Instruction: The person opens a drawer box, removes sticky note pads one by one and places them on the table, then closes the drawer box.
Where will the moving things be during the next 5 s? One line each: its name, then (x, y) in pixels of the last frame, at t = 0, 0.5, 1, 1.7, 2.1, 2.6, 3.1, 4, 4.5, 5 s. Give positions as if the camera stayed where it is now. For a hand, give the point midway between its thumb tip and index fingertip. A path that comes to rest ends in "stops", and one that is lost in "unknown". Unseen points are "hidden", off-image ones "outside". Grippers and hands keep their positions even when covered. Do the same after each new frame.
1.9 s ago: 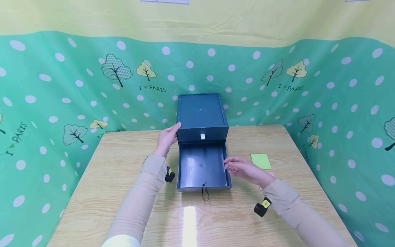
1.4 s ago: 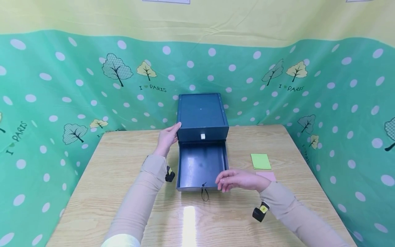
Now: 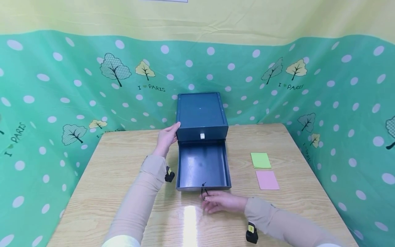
dark blue drawer with black loop pull: (203, 167) (203, 167) (203, 167) (204, 167) (205, 167) (204, 165) (204, 164) (205, 162) stops
right hand: (200, 201) (199, 201) (199, 203) (201, 202) (201, 200) (200, 198) (200, 195) (200, 187) (199, 185) (199, 183)

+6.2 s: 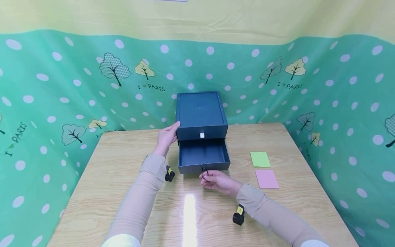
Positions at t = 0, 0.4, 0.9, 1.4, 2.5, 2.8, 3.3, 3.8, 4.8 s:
dark blue drawer with black loop pull: (204, 157) (203, 156) (203, 155) (203, 154) (202, 152) (202, 151) (202, 150) (202, 150) (202, 146)
right hand: (198, 179) (198, 177) (198, 175) (199, 172) (198, 166) (198, 165) (198, 162) (198, 160) (198, 155)

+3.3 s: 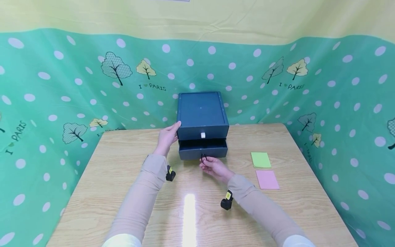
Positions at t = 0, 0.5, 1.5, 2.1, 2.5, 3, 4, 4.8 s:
right hand: (199, 162) (199, 160) (198, 155) (198, 154) (198, 152) (198, 151) (197, 151) (200, 155)

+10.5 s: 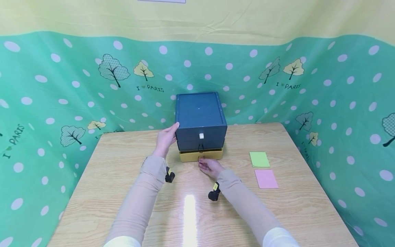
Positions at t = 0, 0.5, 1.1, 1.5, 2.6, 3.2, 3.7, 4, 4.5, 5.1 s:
right hand: (197, 162) (197, 163) (197, 164) (197, 165) (197, 167) (197, 169) (198, 171) (197, 171) (197, 175) (198, 178)

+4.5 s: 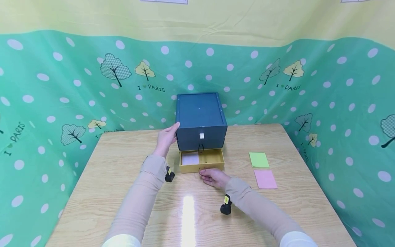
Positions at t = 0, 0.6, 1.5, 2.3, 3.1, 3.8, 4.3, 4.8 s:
yellow drawer with black loop pull: (202, 161) (202, 162) (202, 164) (202, 165) (203, 168) (203, 170) stops
right hand: (197, 174) (198, 178) (198, 181) (198, 186) (199, 191) (199, 195) (200, 198) (200, 201)

